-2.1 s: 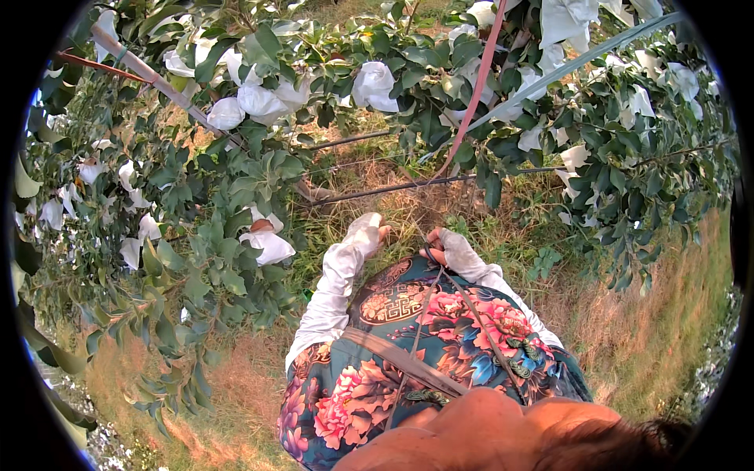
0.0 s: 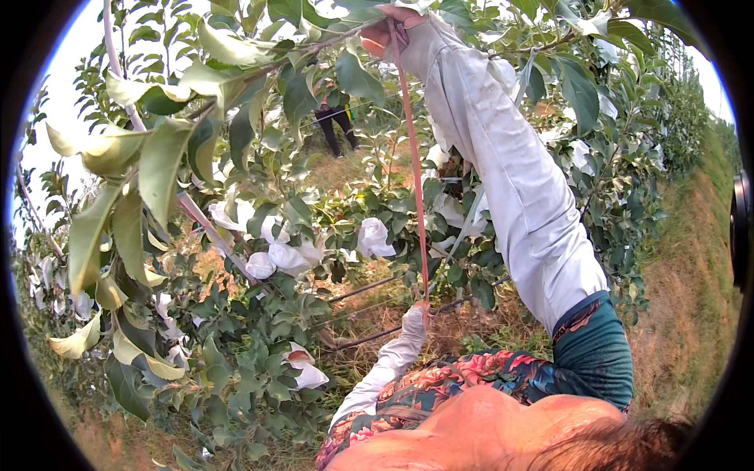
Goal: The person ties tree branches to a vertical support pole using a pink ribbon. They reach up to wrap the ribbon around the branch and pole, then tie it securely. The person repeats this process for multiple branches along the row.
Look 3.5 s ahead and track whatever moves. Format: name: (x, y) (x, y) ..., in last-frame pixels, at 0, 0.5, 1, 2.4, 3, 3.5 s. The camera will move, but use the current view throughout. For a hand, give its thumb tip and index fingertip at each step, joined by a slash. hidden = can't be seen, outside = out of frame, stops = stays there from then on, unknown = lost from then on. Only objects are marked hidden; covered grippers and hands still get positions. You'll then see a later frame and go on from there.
pink ribbon: (415, 165) (410, 167) (394, 230) (428, 209) (461, 209) (461, 135)
leafy tree branch: (253, 77) (283, 86) hidden hidden hidden hidden
right hand: outside/(357, 7) (408, 28)/(379, 48) (423, 280)/(422, 281) (394, 287)/(394, 287) (396, 298)/(396, 300) (395, 305)/(397, 301)

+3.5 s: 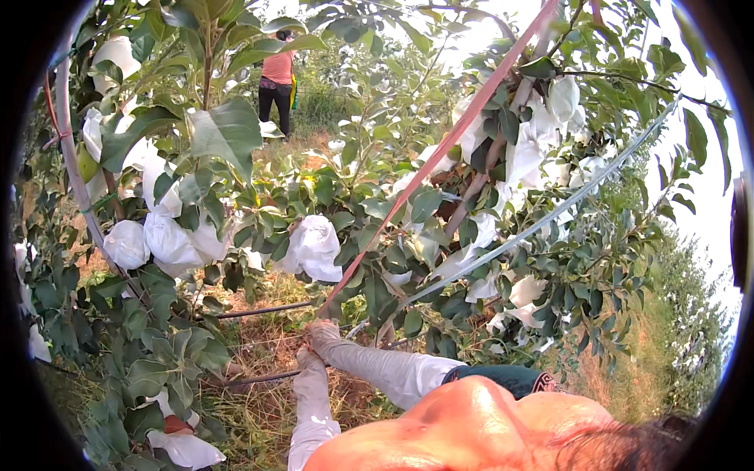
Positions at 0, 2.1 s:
pink ribbon: (442, 153) (149, 275)
left hand: (303, 348)/(309, 346) (297, 338)/(297, 335)

